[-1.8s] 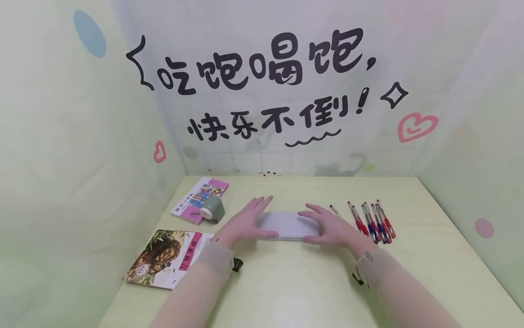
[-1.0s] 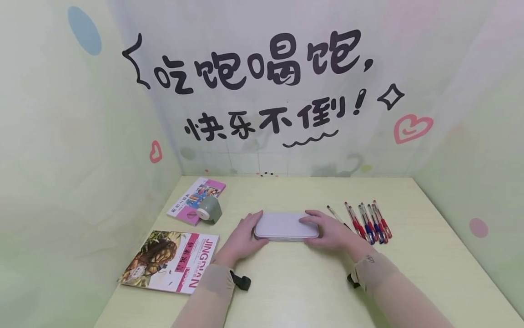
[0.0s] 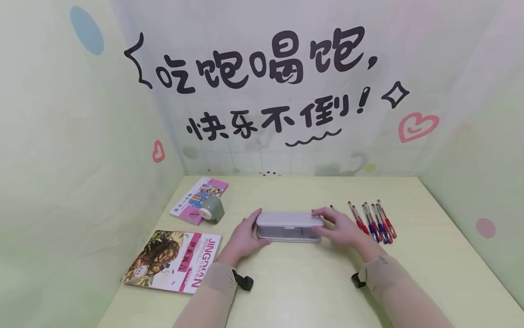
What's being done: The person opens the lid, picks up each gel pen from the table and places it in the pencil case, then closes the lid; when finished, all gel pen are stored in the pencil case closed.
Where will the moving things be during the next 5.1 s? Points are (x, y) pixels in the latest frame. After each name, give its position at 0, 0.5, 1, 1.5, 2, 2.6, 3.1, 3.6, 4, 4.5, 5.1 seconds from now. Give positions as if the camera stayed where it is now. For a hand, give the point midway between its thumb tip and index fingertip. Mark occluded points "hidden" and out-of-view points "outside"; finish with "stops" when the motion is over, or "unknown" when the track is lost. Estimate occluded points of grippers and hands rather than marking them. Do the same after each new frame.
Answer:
red gel pen: (387, 220) (387, 220) (387, 220) (387, 220) (387, 220) (379, 213) (383, 211) (335, 204) (297, 216) (282, 224) (284, 227)
right hand: (313, 222) (319, 211) (316, 193) (332, 191) (386, 213) (395, 225) (396, 223) (346, 209) (309, 220) (292, 226) (297, 224)

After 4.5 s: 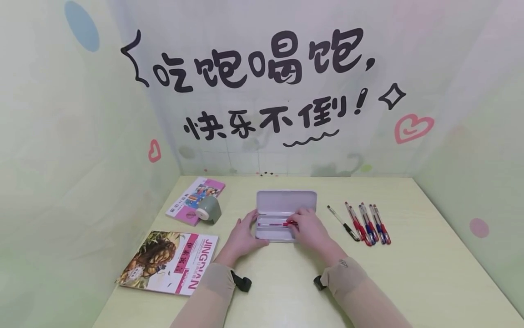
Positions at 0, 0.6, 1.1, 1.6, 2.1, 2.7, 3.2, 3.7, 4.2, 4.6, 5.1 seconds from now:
red gel pen: (382, 225) (382, 225) (382, 225) (382, 225) (382, 225) (379, 220) (380, 220) (363, 208) (317, 208) (288, 216) (282, 223)
right hand: (290, 226) (295, 224) (331, 214) (363, 212) (379, 218) (389, 230) (390, 228) (370, 215) (326, 213) (299, 219) (290, 226)

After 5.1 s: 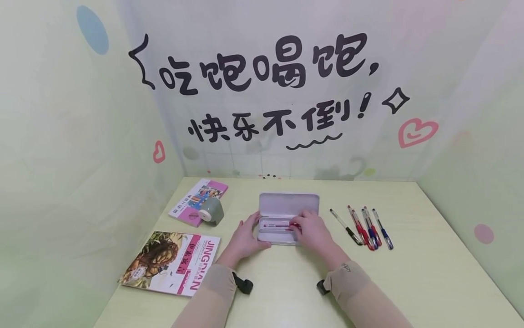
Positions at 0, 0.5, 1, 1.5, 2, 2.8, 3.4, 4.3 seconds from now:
blue gel pen: (383, 230) (383, 230) (383, 230) (383, 230) (383, 230) (378, 225) (380, 226) (360, 212)
right hand: (292, 229) (294, 230) (296, 227) (330, 213) (366, 216) (388, 229) (388, 234) (368, 218)

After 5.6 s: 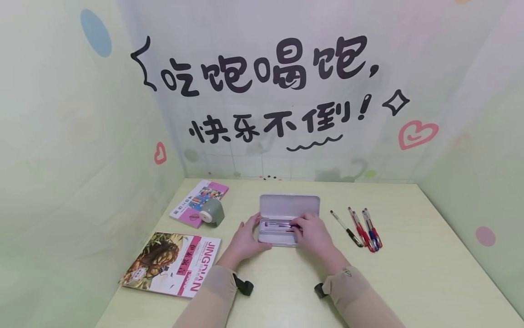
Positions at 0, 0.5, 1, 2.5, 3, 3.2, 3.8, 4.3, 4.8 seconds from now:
red gel pen: (374, 228) (374, 228) (374, 228) (374, 228) (370, 222) (371, 223) (371, 224) (358, 212) (327, 212)
right hand: (294, 229) (291, 231) (296, 226) (374, 225) (380, 231) (379, 233) (379, 233) (367, 223) (335, 218)

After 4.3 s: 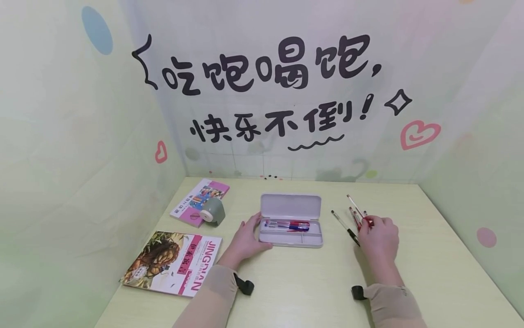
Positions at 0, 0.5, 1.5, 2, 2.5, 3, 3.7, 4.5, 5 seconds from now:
red gel pen: (360, 212) (328, 212) (285, 226) (283, 229) (288, 226) stops
right hand: (368, 223) (336, 218) (292, 230) (290, 232) (306, 225) (352, 219) (373, 226) (379, 234) (379, 229)

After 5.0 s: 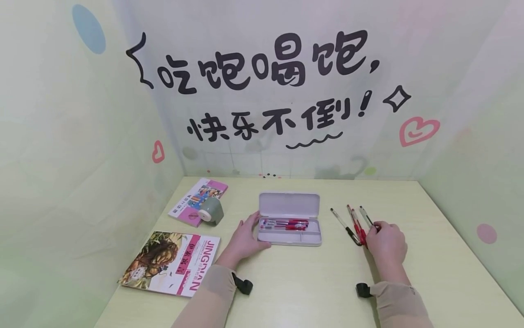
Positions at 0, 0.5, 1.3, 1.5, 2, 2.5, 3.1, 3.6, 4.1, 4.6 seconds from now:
blue gel pen: (369, 221) (348, 210) (288, 217) (283, 222) (279, 225) (280, 228) (285, 228) stops
right hand: (378, 227) (356, 214) (299, 223) (293, 225) (288, 227) (288, 229) (311, 215) (348, 217) (367, 230) (366, 235)

